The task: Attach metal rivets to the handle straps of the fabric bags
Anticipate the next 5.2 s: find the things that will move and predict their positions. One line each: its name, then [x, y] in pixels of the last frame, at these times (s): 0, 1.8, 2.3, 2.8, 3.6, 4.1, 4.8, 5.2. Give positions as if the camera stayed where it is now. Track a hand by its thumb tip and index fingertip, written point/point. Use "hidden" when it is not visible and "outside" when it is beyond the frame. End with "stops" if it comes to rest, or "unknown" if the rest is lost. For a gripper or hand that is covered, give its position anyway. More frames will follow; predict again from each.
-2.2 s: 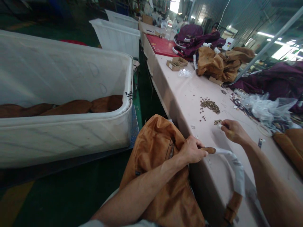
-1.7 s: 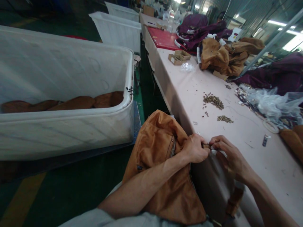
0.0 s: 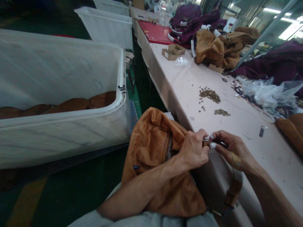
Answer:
brown fabric bag: [159, 161] hidden [186, 164] [185, 175] [182, 162] [182, 166] [180, 167] [180, 167]

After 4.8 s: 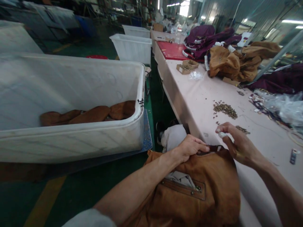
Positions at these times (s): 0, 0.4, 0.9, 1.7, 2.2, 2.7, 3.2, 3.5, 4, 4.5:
brown fabric bag: [196, 189] [196, 190] [196, 193] [196, 196] [197, 197] [196, 190] [194, 180] [194, 180] [192, 190] [193, 195]
small metal rivet cap: hidden hidden hidden hidden hidden hidden hidden [246, 128] [222, 149] hidden
left hand: [212, 152]/[210, 151] [214, 154]/[212, 153] [214, 154]/[212, 153] [216, 155]/[213, 154] [214, 154]/[213, 155] [218, 155]/[217, 157] [214, 153]/[213, 155] [216, 153]/[214, 153] [216, 156]/[211, 156] [218, 159]/[216, 158]
right hand: [222, 136]/[217, 133] [220, 153]/[215, 150] [220, 155]/[215, 154] [220, 157]/[220, 154] [223, 157]/[223, 156] [227, 160]/[226, 163] [253, 129]/[251, 128] [246, 126]/[249, 129] [231, 155]/[225, 154] [227, 159]/[225, 160]

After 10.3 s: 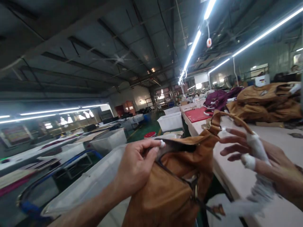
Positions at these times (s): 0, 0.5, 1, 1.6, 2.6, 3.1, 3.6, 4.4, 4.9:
brown fabric bag: [170, 186] outside outside outside outside outside outside outside outside
small metal rivet post: hidden hidden hidden hidden hidden hidden hidden outside [301, 226]
left hand: [161, 147]/[165, 145] [203, 223]/outside [261, 198]/[264, 190] [263, 216]/[268, 216] outside outside outside outside outside
right hand: [241, 153]/[231, 134] [274, 170]/[254, 157] [302, 189]/outside [297, 201]/outside outside [269, 178]/[269, 172] outside outside outside

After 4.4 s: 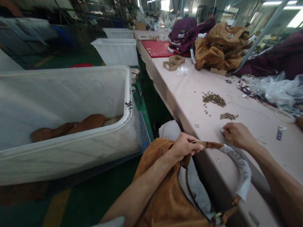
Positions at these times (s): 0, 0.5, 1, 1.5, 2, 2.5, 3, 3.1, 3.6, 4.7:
brown fabric bag: [166, 189] [165, 193] [164, 195] [163, 195] [162, 194] [163, 195] [165, 201] [165, 201] [166, 201] [164, 187]
small metal rivet post: [222, 129] [222, 134] [198, 149] [198, 148] [197, 146] [197, 147] hidden hidden hidden hidden
left hand: [205, 148]/[202, 150] [202, 151]/[202, 149] [199, 155]/[200, 151] [199, 153]/[199, 149] [198, 152]/[199, 150] [197, 153]/[199, 150] [196, 153]/[199, 152] [196, 153]/[199, 152] [197, 155]/[199, 153] [199, 145]/[198, 140]
right hand: [225, 132]/[227, 136] [229, 142]/[223, 137] [205, 151]/[199, 152] [206, 150]/[200, 151] [203, 148]/[200, 150] [202, 149]/[200, 151] [205, 151]/[202, 149] [204, 152]/[202, 149] [206, 153]/[203, 151] [213, 146]/[208, 138]

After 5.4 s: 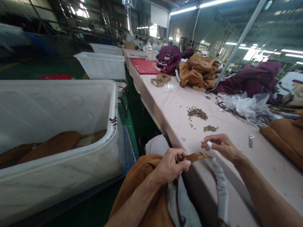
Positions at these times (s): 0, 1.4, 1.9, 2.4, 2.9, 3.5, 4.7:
brown fabric bag: [149, 195] outside outside outside outside outside [150, 214]
small metal rivet cap: hidden [211, 137] [189, 163] hidden hidden [192, 165] hidden
left hand: [193, 164]/[192, 164] [189, 169]/[189, 169] [189, 169]/[190, 170] [192, 169]/[191, 172] [188, 174]/[190, 160] [191, 173]/[192, 162] [165, 115]/[163, 111]
right hand: [209, 144]/[205, 142] [212, 143]/[211, 142] [196, 164]/[192, 166] [197, 167]/[195, 169] [195, 168]/[194, 163] [197, 170]/[195, 162] [202, 181]/[196, 177]

